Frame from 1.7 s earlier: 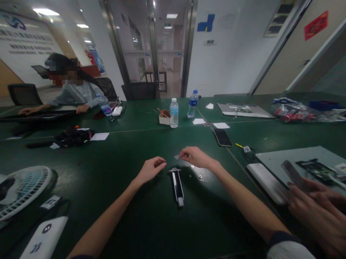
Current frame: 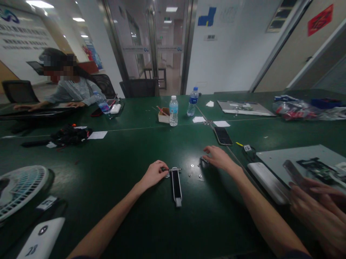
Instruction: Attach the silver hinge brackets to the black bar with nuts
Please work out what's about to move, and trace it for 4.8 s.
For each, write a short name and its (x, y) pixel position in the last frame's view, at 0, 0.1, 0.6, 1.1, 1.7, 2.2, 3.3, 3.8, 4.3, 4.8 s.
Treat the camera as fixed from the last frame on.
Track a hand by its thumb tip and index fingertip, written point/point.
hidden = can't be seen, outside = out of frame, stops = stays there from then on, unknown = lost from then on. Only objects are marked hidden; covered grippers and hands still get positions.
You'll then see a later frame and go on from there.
silver hinge bracket: (204, 160) (204, 159) (193, 161) (179, 170) (178, 169) (182, 170) (182, 170) (184, 173) stops
small silver nut: (192, 165) (192, 165) hidden hidden hidden hidden (189, 166) (182, 169) (181, 169) hidden
right hand: (203, 156)/(204, 152) (206, 158)/(207, 155) (193, 162)/(189, 164) (179, 166)/(176, 167) (178, 168)/(174, 165) (188, 170)/(188, 169) (191, 166)/(190, 166) (184, 169)/(183, 170) (183, 170)/(180, 170) (198, 163)/(196, 161)

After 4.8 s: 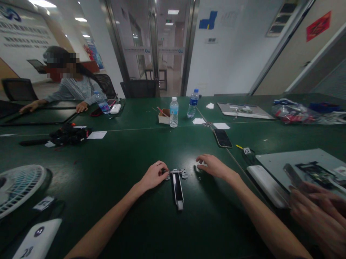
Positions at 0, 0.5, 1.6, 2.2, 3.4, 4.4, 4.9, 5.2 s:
right hand: (198, 166)/(196, 163) (189, 171)/(189, 171) (172, 172)/(167, 171) (187, 173)/(186, 174) (195, 167)/(193, 165) (186, 173)/(184, 173) stops

